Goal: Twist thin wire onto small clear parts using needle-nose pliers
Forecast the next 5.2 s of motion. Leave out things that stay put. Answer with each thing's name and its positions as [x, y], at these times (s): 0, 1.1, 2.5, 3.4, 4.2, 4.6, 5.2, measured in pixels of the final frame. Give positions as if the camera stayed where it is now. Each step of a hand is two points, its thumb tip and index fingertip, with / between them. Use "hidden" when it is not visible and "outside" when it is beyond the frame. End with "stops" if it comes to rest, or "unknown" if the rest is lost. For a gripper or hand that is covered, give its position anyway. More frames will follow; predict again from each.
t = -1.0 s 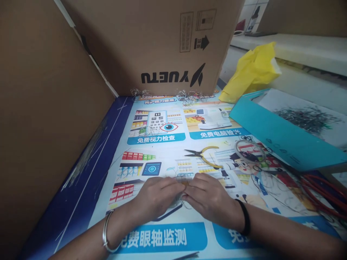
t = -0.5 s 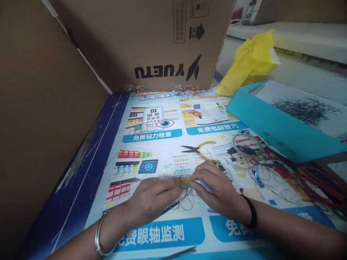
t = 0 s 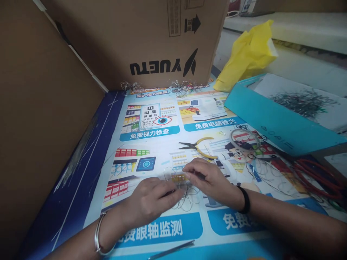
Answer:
left hand: [172, 195]/[183, 192] [175, 199]/[186, 195] [176, 204]/[186, 201] [175, 205]/[187, 202] [173, 200]/[186, 196] [171, 196]/[182, 189] [170, 194]/[182, 188]
right hand: [186, 174]/[186, 176] [187, 178]/[181, 176] [186, 178]/[180, 177] [186, 175]/[186, 180] [191, 169]/[188, 167] [194, 201]/[188, 197] [200, 211]/[190, 206]

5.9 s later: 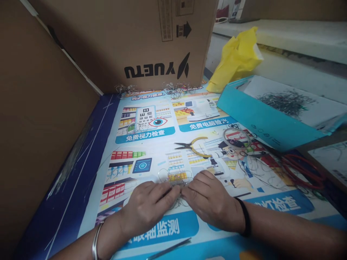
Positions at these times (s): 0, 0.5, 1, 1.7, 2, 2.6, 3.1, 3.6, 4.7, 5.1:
thin looped wire piece with clear parts: [178, 186] [179, 188] [178, 190] [178, 191] [178, 190] [180, 186] [180, 185] [179, 185] [180, 184] [176, 177]
left hand: [168, 197]/[179, 189] [166, 194]/[178, 188] [166, 194]/[175, 188] [167, 196]/[174, 190] [166, 194]/[174, 189] [165, 190]/[172, 186] [163, 189]/[170, 186] [163, 190]/[171, 186] [163, 187]/[170, 184] [162, 180]/[167, 177]
right hand: [188, 195]/[183, 194] [189, 193]/[185, 194] [190, 193]/[187, 195] [187, 196]/[187, 198] [189, 187]/[191, 192] [194, 178]/[195, 184] [196, 174]/[196, 180] [192, 172]/[191, 176] [193, 168]/[193, 175] [195, 171]/[190, 168]

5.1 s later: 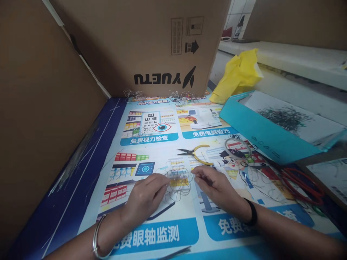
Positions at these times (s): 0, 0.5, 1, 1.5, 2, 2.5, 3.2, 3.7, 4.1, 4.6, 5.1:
thin looped wire piece with clear parts: [178, 182] [178, 182] [177, 182] [177, 171] [147, 168] [160, 210] [180, 197] [170, 185] [171, 188] [174, 194] [175, 196]
left hand: [166, 183]/[171, 182] [165, 184]/[170, 179] [166, 186]/[169, 184] [161, 177]/[166, 177] [125, 165]/[127, 165] [136, 224]/[136, 219] [162, 204]/[159, 201] [158, 186]/[158, 186] [161, 192]/[161, 193] [164, 201]/[165, 202] [166, 206]/[169, 199]
right hand: [197, 178]/[193, 175] [194, 184]/[186, 177] [193, 185]/[185, 186] [195, 179]/[187, 181] [169, 157]/[167, 160] [190, 205]/[188, 204] [217, 193]/[203, 198] [185, 182]/[180, 183] [184, 197]/[179, 191] [183, 206]/[187, 210] [186, 205]/[183, 206]

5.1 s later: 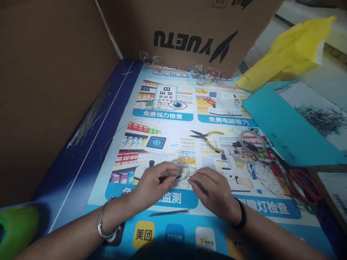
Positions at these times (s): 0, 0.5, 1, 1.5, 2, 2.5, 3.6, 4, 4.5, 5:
thin looped wire piece with clear parts: [184, 171] [183, 174] [183, 173] [182, 175] [181, 174] [184, 178] [183, 179] stops
left hand: [174, 178]/[178, 172] [175, 183]/[178, 169] [176, 185]/[177, 171] [180, 193]/[179, 175] [179, 194]/[178, 179] [180, 201]/[181, 187] [178, 209]/[180, 193] [175, 200]/[181, 198] [175, 198]/[179, 197] [174, 194]/[177, 191]
right hand: [193, 181]/[189, 181] [193, 182]/[189, 182] [194, 185]/[189, 186] [191, 191]/[186, 191] [192, 190]/[187, 189] [197, 196]/[187, 193] [197, 186]/[198, 193] [196, 190]/[196, 196] [197, 192]/[197, 197] [197, 192]/[197, 198]

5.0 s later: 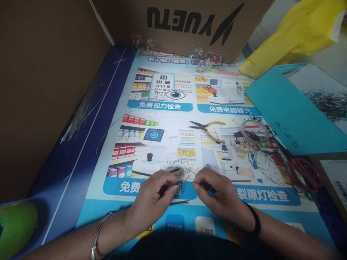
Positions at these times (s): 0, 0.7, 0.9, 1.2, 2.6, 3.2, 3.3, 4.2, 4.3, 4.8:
left hand: [174, 186]/[177, 184] [174, 186]/[179, 184] [173, 187]/[179, 184] [173, 186]/[177, 184] [167, 183]/[174, 174] [167, 183]/[172, 173] [167, 183]/[172, 173] [165, 186]/[172, 180] [166, 189]/[173, 182] [170, 200]/[181, 191]
right hand: [197, 184]/[197, 189] [197, 183]/[194, 170] [194, 184]/[188, 172] [195, 182]/[187, 181] [188, 184]/[186, 184] [188, 184]/[186, 184] [188, 185]/[187, 185] [189, 184]/[186, 182] stops

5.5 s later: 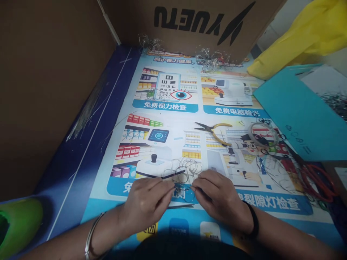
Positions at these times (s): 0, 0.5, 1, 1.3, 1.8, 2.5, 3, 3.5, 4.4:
left hand: [170, 192]/[175, 188] [175, 189]/[179, 179] [178, 188]/[182, 184] [175, 191]/[178, 193] [173, 193]/[178, 195] [168, 193]/[176, 195] [170, 194]/[176, 197] [170, 194]/[176, 198] [169, 198]/[176, 200]
right hand: [196, 187]/[193, 189] [196, 187]/[193, 189] [196, 187]/[193, 189] [196, 188]/[193, 189] [196, 193]/[192, 192] [198, 197]/[193, 199] stops

